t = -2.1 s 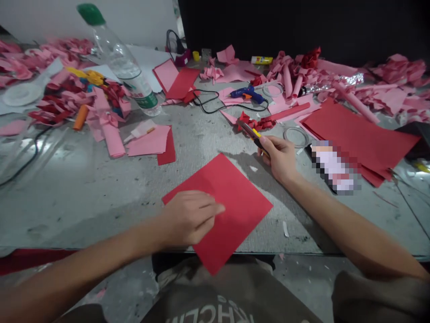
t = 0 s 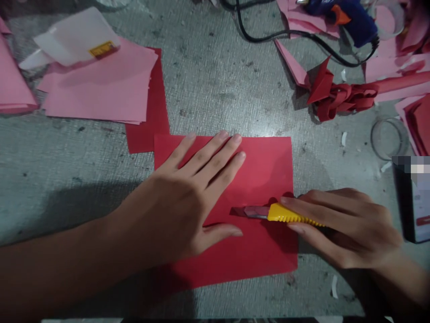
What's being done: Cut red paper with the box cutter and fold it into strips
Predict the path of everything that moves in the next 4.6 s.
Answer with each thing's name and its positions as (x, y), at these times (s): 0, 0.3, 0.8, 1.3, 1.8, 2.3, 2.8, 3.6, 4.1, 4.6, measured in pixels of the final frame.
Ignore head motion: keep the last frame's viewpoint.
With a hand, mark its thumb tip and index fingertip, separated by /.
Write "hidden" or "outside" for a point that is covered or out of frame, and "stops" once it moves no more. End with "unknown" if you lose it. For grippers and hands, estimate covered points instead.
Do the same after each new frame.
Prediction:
yellow box cutter: (282, 214) (283, 212) (283, 214) (282, 213) (287, 213) (295, 213) (302, 212) (323, 212) (337, 212) (346, 210)
left hand: (238, 223)/(247, 156) (237, 221)/(247, 155) (237, 221)/(250, 157) (237, 223)/(250, 156) (240, 225)/(254, 163) (238, 224)/(252, 162) (239, 224)/(253, 163) (242, 224)/(248, 166) (241, 223)/(248, 164) (234, 218)/(251, 160)
right hand: (296, 216)/(283, 206) (294, 217)/(284, 205) (295, 216)/(283, 206) (296, 219)/(282, 205) (300, 218)/(286, 202) (311, 218)/(297, 202) (318, 220)/(302, 202) (335, 216)/(320, 204) (348, 217)/(331, 202) (353, 216)/(338, 203)

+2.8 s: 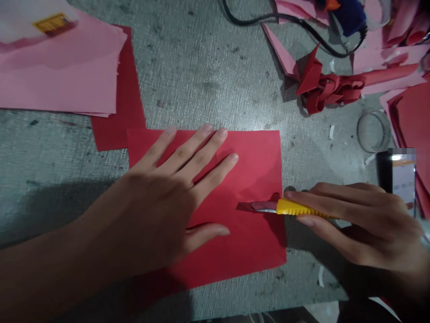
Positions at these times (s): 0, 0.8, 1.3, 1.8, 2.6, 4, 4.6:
yellow box cutter: (290, 207) (309, 206) (321, 205) (326, 200) (313, 145) (350, 156) (353, 159)
red paper sheet: (207, 205) (207, 205) (207, 205) (207, 205) (215, 208) (212, 218) (356, 256)
left hand: (227, 223)/(241, 159) (230, 223)/(235, 162) (229, 221)/(236, 160) (223, 217)/(238, 156) (225, 213)/(229, 148) (213, 244)/(238, 243) unknown
right hand: (306, 215)/(290, 198) (322, 210)/(308, 199) (335, 210)/(318, 196) (339, 209)/(325, 197) (326, 161)/(321, 145) (341, 156)/(321, 137) outside

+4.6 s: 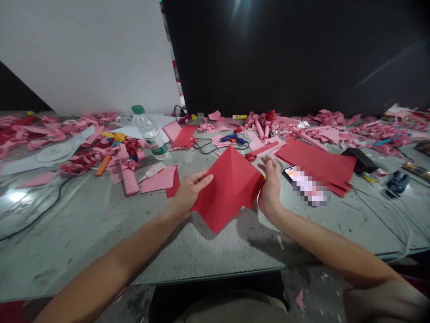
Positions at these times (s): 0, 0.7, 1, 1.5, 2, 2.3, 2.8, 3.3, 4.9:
red paper sheet: (227, 188) (217, 183) (224, 187) (223, 194) (216, 187) (217, 182) (217, 187) (219, 189) (224, 224)
left hand: (216, 176)/(218, 177) (209, 180)/(208, 181) (217, 189)/(211, 195) (210, 182)/(200, 170) (205, 177)/(206, 176) (211, 186)/(211, 188) (210, 182)/(211, 185) (204, 179)/(204, 184) (207, 181)/(209, 160)
right hand: (270, 163)/(264, 159) (223, 182)/(228, 166) (224, 178)/(223, 181) (222, 184)/(221, 188) (224, 182)/(224, 189) (226, 178)/(224, 173) (228, 177)/(224, 172) unknown

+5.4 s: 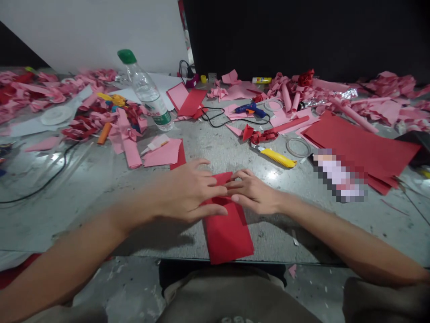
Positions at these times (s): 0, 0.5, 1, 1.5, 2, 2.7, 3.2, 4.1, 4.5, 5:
red paper sheet: (226, 220) (210, 214) (214, 209) (224, 200) (223, 198) (220, 187) (220, 186) (217, 178) (217, 178) (201, 179)
right hand: (230, 198)/(220, 199) (227, 189)/(227, 177) (233, 172)/(232, 155) (244, 162)/(242, 162) (245, 163)/(242, 161) (241, 165)/(237, 163) (241, 167)/(240, 162) (240, 167)/(239, 165) (243, 165)/(242, 163) (248, 165)/(246, 162)

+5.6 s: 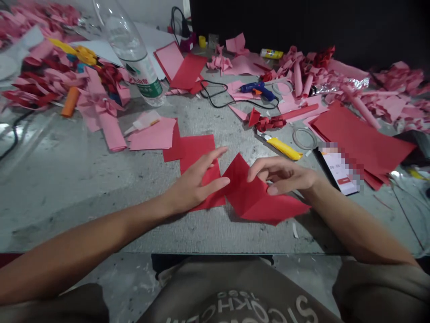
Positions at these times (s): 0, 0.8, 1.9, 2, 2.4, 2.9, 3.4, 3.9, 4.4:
red paper sheet: (202, 169) (202, 169) (202, 169) (202, 169) (202, 169) (200, 175) (230, 184) (229, 184) (218, 186)
red paper piece: (262, 193) (239, 168) (257, 174) (260, 172) (254, 163) (265, 160) (276, 156) stops
red paper piece: hidden hidden hidden (217, 174) (217, 173) (239, 149) (246, 142) stops
left hand: (228, 181)/(229, 148) (212, 162)/(211, 139) unknown
right hand: (269, 194)/(250, 182) (256, 151)/(256, 147) (254, 155)/(254, 155) (257, 154)/(257, 154) (264, 145)/(260, 139) (246, 162)/(240, 161) (240, 179)/(233, 164) (241, 188)/(236, 176) (243, 187)/(237, 174)

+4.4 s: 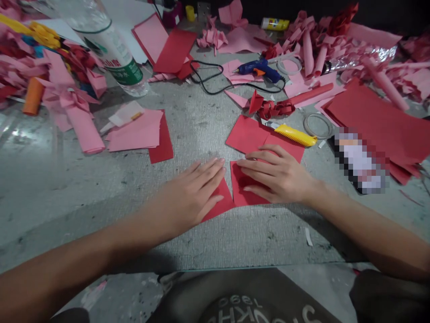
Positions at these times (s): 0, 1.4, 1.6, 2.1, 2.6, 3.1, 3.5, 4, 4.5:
red paper sheet: (214, 193) (224, 262) (245, 161) (242, 139) (234, 137) (230, 122) (224, 131) (211, 141) (191, 122)
red paper piece: (254, 183) outside (290, 181) (279, 167) hidden hidden hidden hidden hidden
left hand: (222, 198)/(227, 172) (205, 241)/(220, 233) (251, 146)/(247, 144) (251, 135)/(253, 129) (229, 127)/(221, 138) (215, 124)/(212, 121) (220, 131)/(214, 124) (203, 121)/(198, 106) (127, 119)/(128, 110)
right hand: (246, 189)/(237, 174) outside (292, 175)/(295, 181) (275, 159)/(278, 136) unknown

